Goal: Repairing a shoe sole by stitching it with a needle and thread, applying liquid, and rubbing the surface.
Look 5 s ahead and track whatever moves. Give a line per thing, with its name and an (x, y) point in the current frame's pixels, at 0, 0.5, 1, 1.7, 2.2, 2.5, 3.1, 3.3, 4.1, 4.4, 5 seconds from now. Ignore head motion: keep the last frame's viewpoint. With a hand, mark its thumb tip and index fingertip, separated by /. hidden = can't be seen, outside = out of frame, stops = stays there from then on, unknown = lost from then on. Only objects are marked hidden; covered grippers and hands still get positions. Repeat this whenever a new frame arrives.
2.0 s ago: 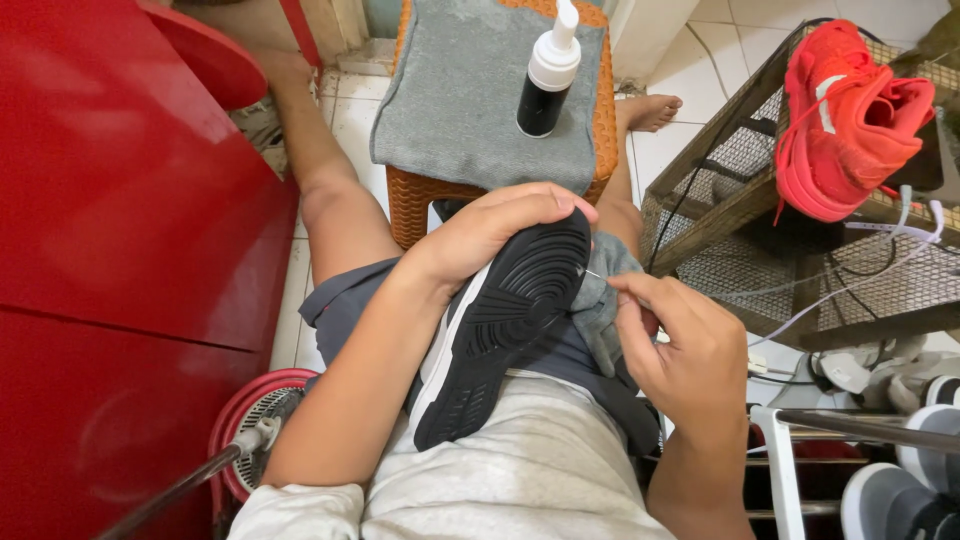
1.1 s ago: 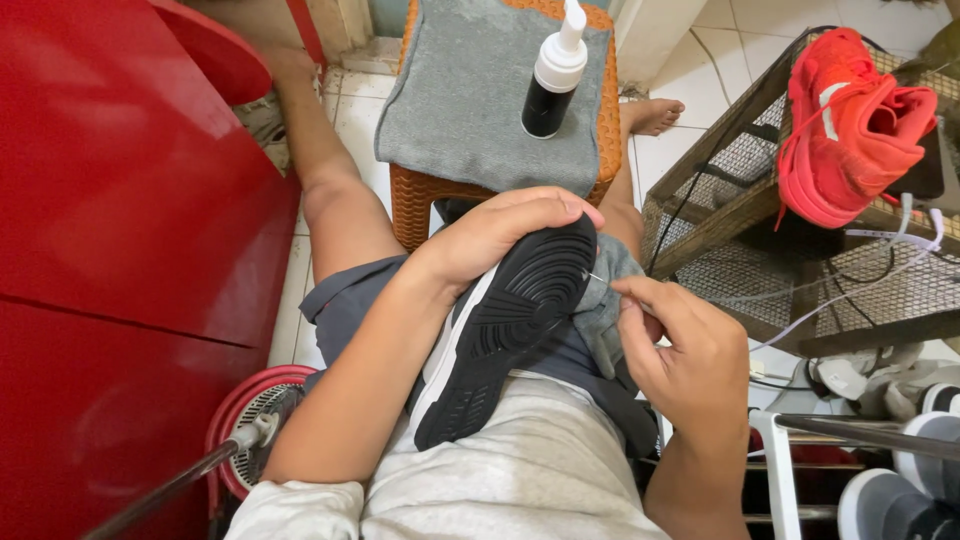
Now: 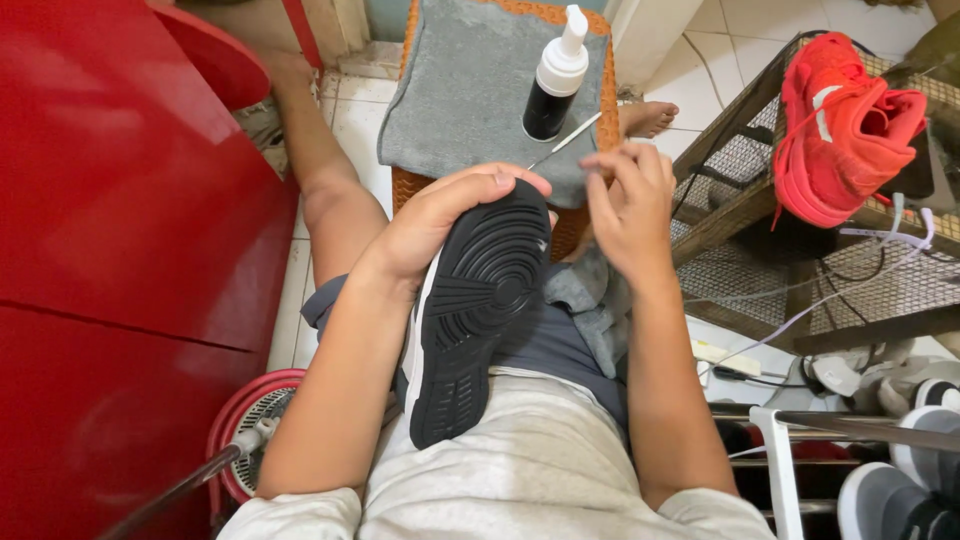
black and white sneaker: (471, 305) (490, 312) (518, 331) (509, 323) (511, 324) (516, 329) (510, 325) stops
small grey cloth: (593, 300) (596, 300) (653, 309) (647, 329) (648, 327) (654, 330) (637, 334) (636, 335) (638, 325) stops
left hand: (515, 184)/(550, 182) (540, 192)/(572, 190) (595, 241)/(625, 231) (580, 222)/(613, 214) (588, 221)/(613, 213) (601, 227)/(626, 216) (586, 218)/(609, 215) (590, 219)/(611, 215) (590, 219)/(611, 216) (590, 214)/(610, 212) (584, 209)/(602, 209)
right hand: (591, 177)/(583, 166) (581, 278)/(573, 272) (664, 204)/(672, 187) (622, 247)/(620, 232) (642, 234)/(650, 217) (626, 244)/(636, 207) (626, 283)/(638, 272) (616, 289)/(626, 275) (604, 284)/(608, 276) (602, 284)/(603, 275) (600, 291)/(601, 282)

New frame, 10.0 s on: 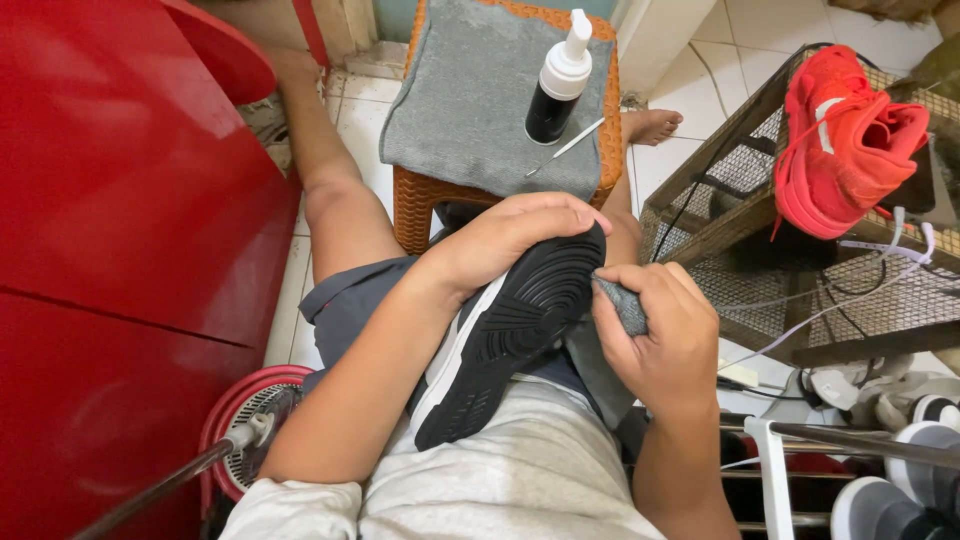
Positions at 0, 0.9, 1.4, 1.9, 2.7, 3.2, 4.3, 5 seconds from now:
black and white sneaker: (504, 328) (502, 335) (502, 334) (505, 331) (494, 330) (494, 327) (499, 308) (409, 430)
small grey cloth: (610, 330) (598, 348) (598, 346) (599, 343) (592, 342) (591, 344) (618, 325) (587, 334)
left hand: (588, 216)/(602, 223) (594, 231)/(613, 231) (595, 240)/(615, 233) (608, 233)/(625, 230) (583, 229)/(603, 222) (579, 227)/(602, 219) (609, 198)/(610, 210) (522, 329)/(539, 350)
right hand: (598, 279)/(601, 274) (601, 288)/(606, 286) (605, 287)/(613, 290) (599, 280)/(609, 285) (595, 275)/(603, 280) (593, 281)/(600, 284) (606, 286)/(602, 274) (525, 402)/(515, 387)

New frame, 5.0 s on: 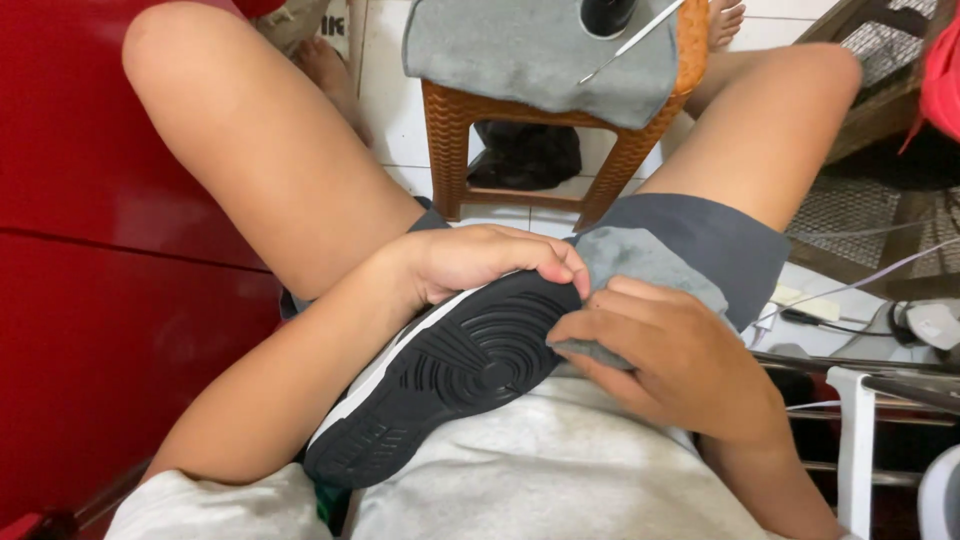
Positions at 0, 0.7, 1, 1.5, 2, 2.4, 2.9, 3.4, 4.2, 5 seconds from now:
black and white sneaker: (442, 372) (435, 353) (438, 365) (445, 364) stops
small grey cloth: (642, 276) (633, 272) (628, 269) (622, 261) (647, 274) (642, 275) stops
left hand: (565, 268)/(584, 291) (549, 241)/(575, 274) (551, 251)/(577, 283) (552, 261)/(575, 291) (560, 267)/(579, 292) stops
right hand: (566, 349)/(555, 333) (563, 329)/(550, 314) (561, 341)/(547, 325) (572, 331)/(554, 317) (577, 342)/(562, 328) (566, 352)/(557, 336) (554, 337)/(556, 328) (557, 350)/(558, 333) (558, 325)/(556, 313) (571, 351)/(561, 343)

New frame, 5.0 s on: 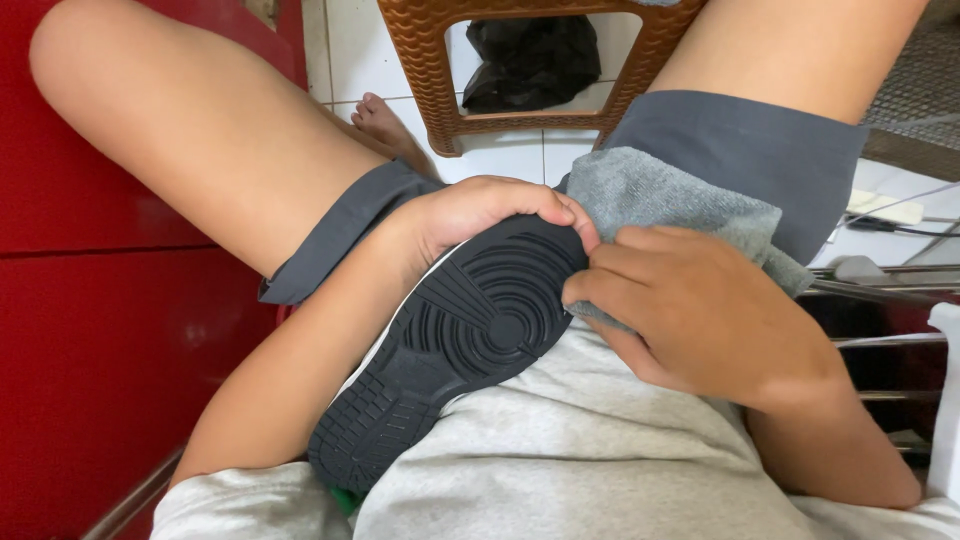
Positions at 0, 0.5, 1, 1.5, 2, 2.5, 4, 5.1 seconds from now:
black and white sneaker: (447, 347) (446, 347) (448, 348) (450, 351) (449, 351) (452, 353) (302, 343) (329, 313)
small grey cloth: (675, 207) (673, 206) (675, 201) (678, 204) (682, 205) (681, 205) (685, 235) (674, 233)
left hand: (569, 213)/(595, 246) (569, 213)/(595, 244) (573, 218)/(597, 226) (575, 221)/(600, 231) (573, 217)/(598, 251) (574, 220)/(600, 251) (188, 144)/(380, 129) (226, 99)/(380, 96)
right hand: (592, 313)/(578, 304) (588, 322)/(575, 302) (575, 290)/(561, 276) (577, 293)/(560, 277) (596, 311)/(588, 289) (593, 322)/(584, 305) (599, 206)/(602, 231) (587, 213)/(597, 235)

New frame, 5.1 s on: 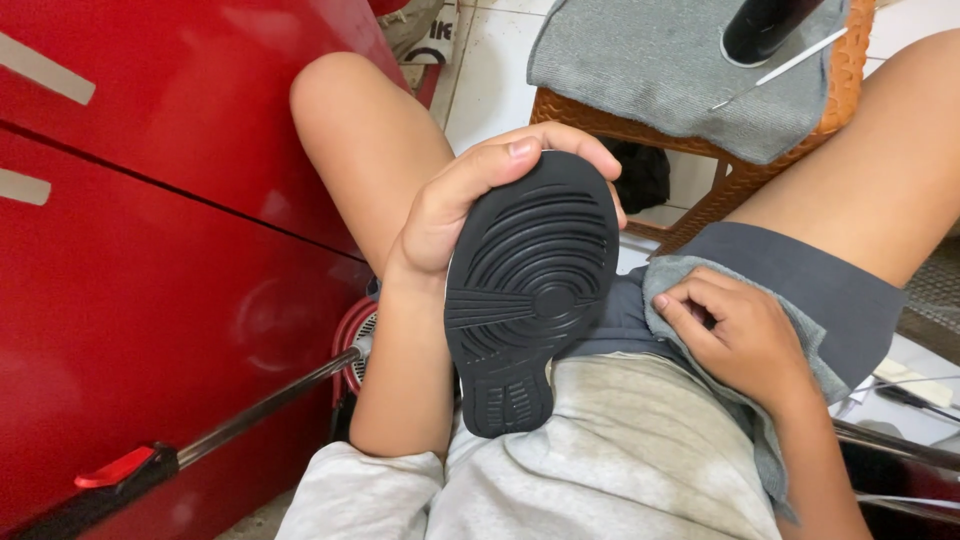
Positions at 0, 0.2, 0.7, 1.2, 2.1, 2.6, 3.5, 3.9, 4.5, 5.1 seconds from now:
black and white sneaker: (525, 297) (522, 295) (467, 258) (456, 340) (454, 344) (469, 312) (473, 274) (479, 272) (469, 286) (465, 296)
left hand: (533, 149)/(612, 171) (530, 142)/(606, 167) (328, 125)/(419, 83) (329, 308)/(387, 244) (330, 308)/(390, 250) (331, 251)/(381, 208) (327, 227)/(388, 161) (365, 243)/(403, 158) (351, 271)/(382, 166) (344, 293)/(388, 167)

